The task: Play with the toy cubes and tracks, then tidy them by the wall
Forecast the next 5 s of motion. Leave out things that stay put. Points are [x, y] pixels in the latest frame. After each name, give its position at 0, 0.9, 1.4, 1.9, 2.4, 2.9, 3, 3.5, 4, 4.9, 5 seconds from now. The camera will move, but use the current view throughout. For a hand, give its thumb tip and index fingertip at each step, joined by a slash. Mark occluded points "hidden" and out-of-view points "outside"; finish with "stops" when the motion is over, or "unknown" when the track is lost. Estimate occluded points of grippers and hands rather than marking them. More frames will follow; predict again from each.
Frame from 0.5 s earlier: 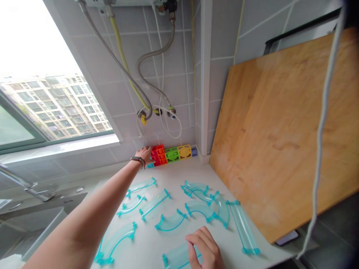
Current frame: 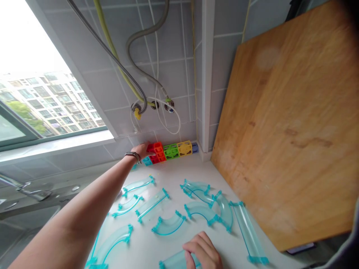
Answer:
orange toy cube: [161, 158] [156, 161] [155, 240] [143, 241] [150, 220] [171, 200] [169, 203] [159, 214] [177, 180] [174, 173] [174, 173]
orange toy cube: [160, 152] [151, 154] [128, 255] [115, 251] [131, 227] [153, 206] [152, 214] [140, 235] [127, 233] [128, 238] [128, 239]
orange toy cube: [158, 146] [145, 146] outside [80, 267] [106, 237] [136, 209] [136, 222] [125, 248] [115, 238] [119, 240] [120, 240]
red toy cube: [155, 159] [148, 168] outside outside [148, 257] [167, 232] [171, 235] [168, 257] [185, 199] [210, 177] [208, 178]
red toy cube: [153, 154] [142, 161] outside outside [127, 264] outside outside [137, 268] [116, 256] [119, 262] [120, 263]
red toy cube: [151, 148] [136, 152] outside outside outside outside outside outside [96, 267] outside outside
blue toy cube: [148, 162] [139, 176] outside outside outside outside outside outside outside outside outside
blue toy cube: hidden [132, 169] outside outside outside outside outside outside outside outside outside
left hand: [156, 153]/[151, 148] [142, 158]/[134, 154] outside/[137, 252] outside/[100, 264] outside/[108, 250] outside/[91, 259] outside/[95, 257] outside/[132, 234] [89, 264]/[121, 228] unknown
right hand: [191, 250]/[184, 252] [193, 249]/[185, 250] [139, 262]/[144, 243] [136, 241]/[132, 235] [145, 218]/[140, 220] [165, 200]/[167, 203] [159, 207]/[168, 203] [152, 215]/[156, 220] [170, 180]/[177, 186] [195, 169]/[197, 164] [190, 168]/[192, 165]

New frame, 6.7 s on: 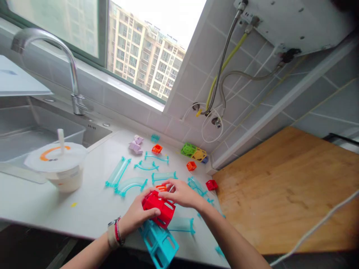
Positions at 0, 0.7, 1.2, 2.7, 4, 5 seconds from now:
orange toy cube: [163, 188] [158, 194] [142, 209] stops
red toy cube: [164, 213] [125, 222] [136, 234] [206, 234] stops
red toy cube: [151, 203] [105, 220] [114, 233] outside [170, 165] [170, 165]
blue toy cube: [164, 252] outside outside hidden [155, 222] [204, 169]
blue toy cube: [154, 238] [108, 263] outside hidden [133, 226] [140, 235]
blue toy cube: [146, 227] [98, 255] outside hidden [112, 230] [122, 250]
left hand: [159, 210]/[158, 195] [106, 214]/[114, 204] [119, 229]/[125, 224] outside/[166, 267] [110, 198]/[119, 202] [131, 245]/[137, 221]
right hand: [159, 194]/[161, 188] [155, 199]/[156, 185] [140, 253]/[146, 214] outside/[163, 262] [152, 242]/[157, 211] [202, 168]/[205, 166]

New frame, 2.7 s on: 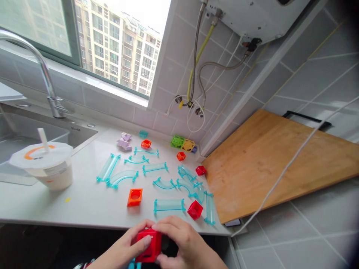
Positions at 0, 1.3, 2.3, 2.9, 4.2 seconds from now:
red toy cube: [148, 245] [160, 157] stops
blue toy cube: hidden [143, 199] [193, 158] stops
blue toy cube: hidden [122, 205] [134, 217] [142, 213] [199, 239]
blue toy cube: hidden [101, 210] [117, 229] [125, 228] [129, 164]
left hand: [152, 237]/[157, 235] [98, 183]/[108, 188] [125, 224]/[131, 207] [137, 219]/[142, 203] [137, 164]/[132, 158]
right hand: [161, 262]/[151, 228] [139, 213]/[144, 192] [191, 157]/[193, 155] [167, 203]/[157, 184] [206, 243]/[194, 225]

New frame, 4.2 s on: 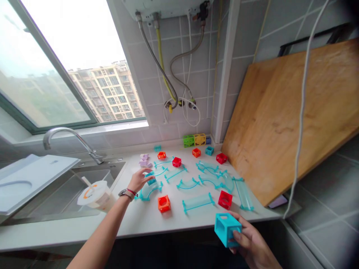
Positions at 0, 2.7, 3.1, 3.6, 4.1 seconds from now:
blue toy cube: [228, 229] [228, 172] [228, 166] [193, 171] [192, 169]
right hand: [233, 231]/[222, 215] [226, 164]/[223, 164] [227, 161]/[225, 162] [191, 172]/[190, 164] [190, 173]/[191, 166]

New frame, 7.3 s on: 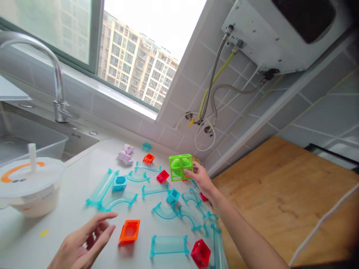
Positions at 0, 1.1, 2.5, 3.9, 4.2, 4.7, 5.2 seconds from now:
green toy cube: [187, 173] outside outside [200, 228] [175, 196] [184, 224] [199, 236]
green toy cube: [186, 161] outside outside outside [90, 264] [77, 230] [83, 221]
pair of green toy cubes: [176, 168] outside outside outside outside [78, 263] [88, 243]
left hand: [116, 233]/[118, 215] outside outside outside outside/[86, 259] [81, 257]/[83, 221] [95, 241]/[96, 208]
right hand: [184, 171]/[185, 166] outside unknown

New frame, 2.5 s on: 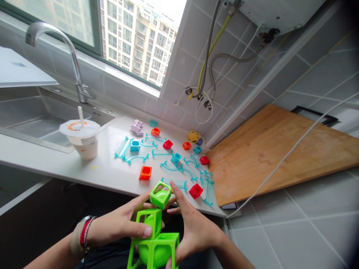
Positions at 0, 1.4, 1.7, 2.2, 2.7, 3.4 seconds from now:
green toy cube: [166, 250] [191, 170] [173, 152] [180, 167] [193, 173] [222, 170]
green toy cube: [161, 194] [138, 187] [123, 181] [112, 165] [115, 161] [114, 158]
pair of green toy cubes: [145, 239] [125, 232] [117, 214] [115, 181] [121, 174] [116, 171]
left hand: [150, 231]/[162, 188] [118, 228]/[133, 188] [117, 201]/[120, 180] [119, 171]/[114, 162] [124, 166]/[121, 156] [122, 164]/[121, 158]
right hand: outside/[172, 182] [191, 169]/[187, 159] [172, 150]/[174, 140] [181, 168]/[182, 161] [197, 174]/[196, 165] [224, 171]/[224, 168]

